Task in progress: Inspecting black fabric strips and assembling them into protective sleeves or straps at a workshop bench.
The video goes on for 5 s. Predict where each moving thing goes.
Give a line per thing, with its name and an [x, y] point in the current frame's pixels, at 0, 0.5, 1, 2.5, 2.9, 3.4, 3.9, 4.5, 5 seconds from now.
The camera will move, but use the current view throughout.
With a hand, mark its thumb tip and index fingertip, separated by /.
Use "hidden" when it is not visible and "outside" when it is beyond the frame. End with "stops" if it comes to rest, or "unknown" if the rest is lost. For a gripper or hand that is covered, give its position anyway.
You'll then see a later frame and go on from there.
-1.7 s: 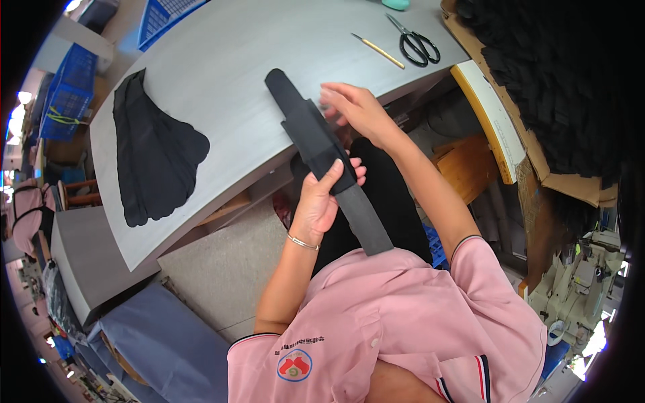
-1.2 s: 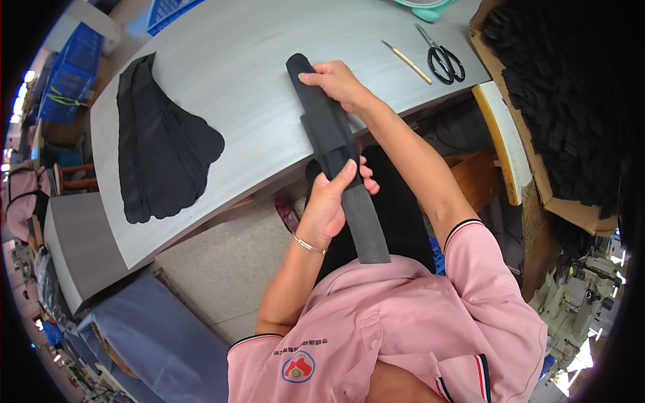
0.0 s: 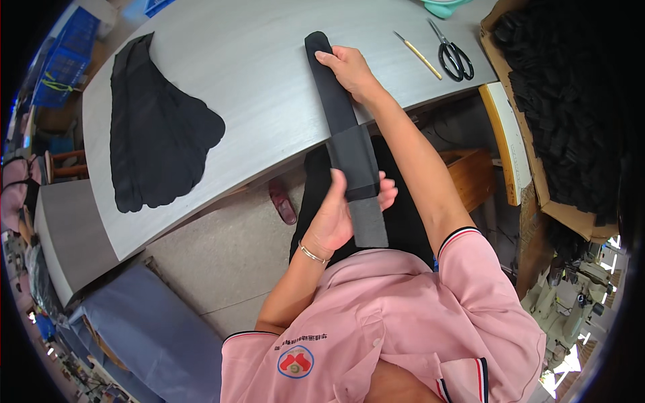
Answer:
black fabric sleeve with foam insert: [349, 138] [346, 142] [310, 135] [342, 129] [341, 131] [337, 132] [332, 137] [321, 136] [322, 119]
left hand: [344, 170]/[381, 177] [365, 164]/[377, 171] [355, 164]/[353, 150] [371, 145]/[379, 149] [372, 169]/[384, 172] [379, 197]/[389, 198] [367, 210]/[373, 204] [333, 247]/[335, 242] [330, 190]/[324, 186]
right hand: [316, 54]/[329, 70] [311, 57]/[327, 71] [372, 138]/[369, 136] [302, 79]/[322, 89] [305, 76]/[324, 85] [303, 79]/[321, 85] [303, 76]/[320, 85] [303, 70]/[320, 79] [340, 148]/[348, 157]

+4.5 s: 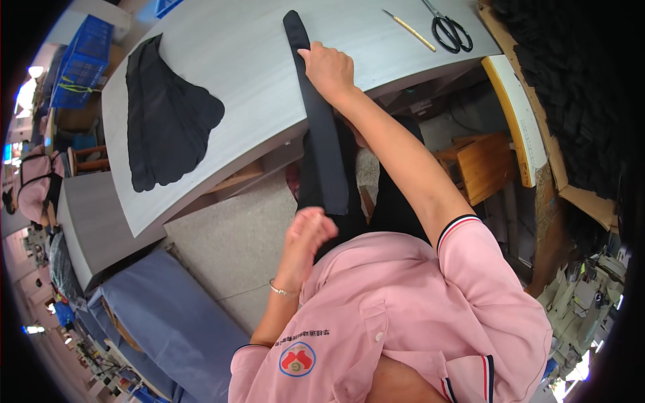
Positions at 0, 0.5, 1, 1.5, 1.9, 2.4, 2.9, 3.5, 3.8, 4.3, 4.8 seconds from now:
black fabric sleeve with foam insert: [321, 114] [315, 96] [313, 105] [310, 94] [314, 108] [326, 121] [340, 115] [341, 119] [367, 142] [391, 161] [409, 163]
left hand: [327, 220]/[331, 215] [327, 164]/[322, 161] [333, 147]/[330, 143] [347, 128]/[339, 123] [320, 90]/[318, 90] [271, 42]/[233, 49] [332, 57]/[306, 36] [288, 40]/[284, 30] [330, 89]/[325, 78] [373, 135]/[363, 118] [412, 160]/[409, 146]
right hand: [298, 53]/[316, 61] [333, 122]/[344, 132] [348, 157]/[354, 166] [347, 156]/[353, 164] [366, 181]/[374, 189] [384, 195]/[387, 203] [385, 191]/[388, 196] [386, 198]/[388, 194] [379, 134]/[385, 111] [397, 134]/[395, 133] [416, 129]/[413, 126]

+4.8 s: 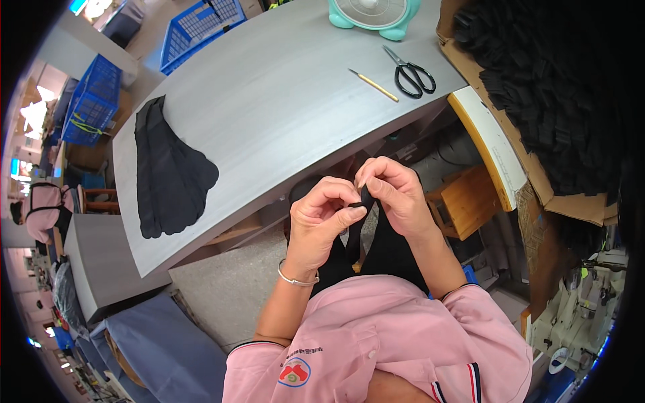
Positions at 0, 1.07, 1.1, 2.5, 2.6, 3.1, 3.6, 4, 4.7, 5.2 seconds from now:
black fabric sleeve with foam insert: [359, 214] [333, 190] [331, 190] [345, 208] [346, 208] [349, 215] [325, 180] [312, 181] [305, 169] [312, 159]
wooden-handled awl: [375, 86] [375, 86] [375, 86] [400, 178] [401, 177] [389, 180] [349, 198] [352, 200] [366, 226] [378, 248]
left hand: [362, 211]/[355, 200] [326, 173]/[327, 162] [325, 174]/[327, 163] [349, 200]/[350, 186] [351, 203]/[352, 190] [350, 198]/[351, 189] [307, 123]/[306, 118] [281, 105]/[247, 88] [285, 128]/[260, 117] [306, 205]/[331, 201]
right hand: [363, 184]/[361, 182] [365, 82]/[369, 71] [366, 81]/[370, 70] [380, 191]/[363, 186] [380, 191]/[364, 187] [365, 191]/[355, 179] [326, 207]/[332, 209] [332, 213]/[339, 216] [353, 223]/[359, 224] [348, 253]/[346, 225]

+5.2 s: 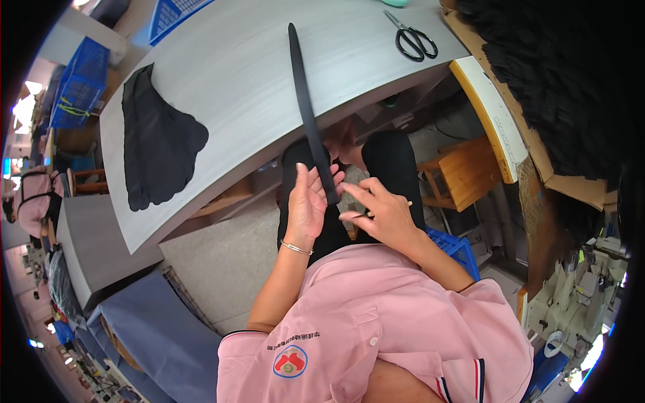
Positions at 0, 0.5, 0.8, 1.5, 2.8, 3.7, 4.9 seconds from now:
black fabric sleeve with foam insert: [308, 117] [345, 104] [330, 113] [318, 133] [464, 233] hidden hidden
wooden-handled awl: [379, 212] [374, 203] [369, 190] [362, 168] hidden [392, 100] [379, 38]
flat black fabric sleeve: hidden hidden hidden hidden hidden [177, 123] [244, 95]
left hand: [301, 164]/[328, 162] [334, 160]/[341, 150] [338, 175]/[351, 170] [329, 186]/[331, 184] [334, 209]/[335, 202] [209, 157]/[192, 152] [246, 105]/[222, 97]
right hand: [347, 216]/[345, 185] [354, 188]/[355, 173] [343, 153]/[343, 141] [340, 168]/[339, 161] [447, 271]/[448, 268] [385, 94]/[380, 80] [507, 72]/[510, 64]

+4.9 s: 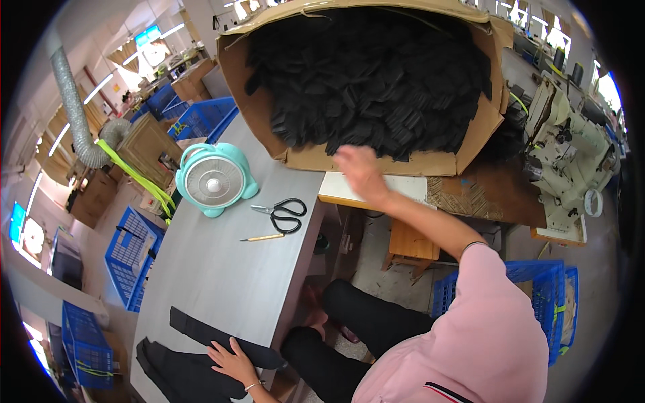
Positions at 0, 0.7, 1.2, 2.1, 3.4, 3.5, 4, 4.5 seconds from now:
gray foam strip: hidden hidden hidden [292, 347] [319, 354] [321, 352] [335, 333] [329, 338]
left hand: [232, 341]/[213, 343] [228, 343]/[213, 344] [226, 342]/[211, 344] [277, 340]/[276, 332] [317, 355]/[323, 348] [323, 354]/[330, 349] [324, 349]/[329, 349] [305, 360]/[314, 364]
right hand: [345, 168]/[340, 160] [403, 49]/[402, 42] [407, 51]/[402, 41] [377, 328]/[369, 330] [344, 329]/[342, 329] [353, 326]/[349, 324] [374, 305]/[370, 300] [372, 281]/[361, 274]

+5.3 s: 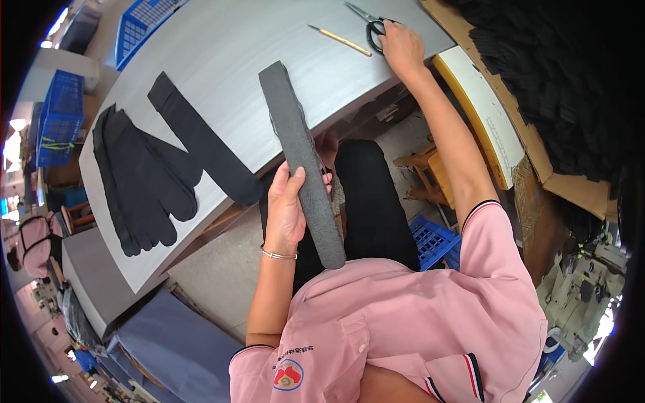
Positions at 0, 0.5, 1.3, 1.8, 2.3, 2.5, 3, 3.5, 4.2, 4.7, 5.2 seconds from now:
black-handled scissors: [375, 26] [404, 110] [384, 203] [380, 198] [386, 204] [391, 210] [391, 210] [388, 186] [394, 180] [397, 171] [411, 175]
gray foam strip: [303, 164] [309, 145] [340, 151] [349, 164] [352, 176] [352, 171] [358, 174] [375, 187] [383, 200] [385, 200] [366, 177]
left hand: [303, 170]/[306, 157] [314, 157]/[316, 147] [360, 181]/[361, 169] [366, 191]/[368, 178] [342, 156]/[343, 147] [347, 158]/[349, 147] [354, 164]/[353, 150] [375, 179]/[378, 168] [390, 197]/[392, 186] [394, 205]/[396, 195] [362, 179]/[364, 170]
right hand: [379, 37]/[386, 26] [404, 119]/[405, 110] [371, 225]/[389, 197] [368, 220]/[391, 199] [377, 229]/[392, 216] [380, 236]/[396, 208] [378, 239]/[393, 208] [373, 219]/[398, 194] [385, 204]/[407, 187] [389, 195]/[412, 184] [405, 184]/[418, 185]

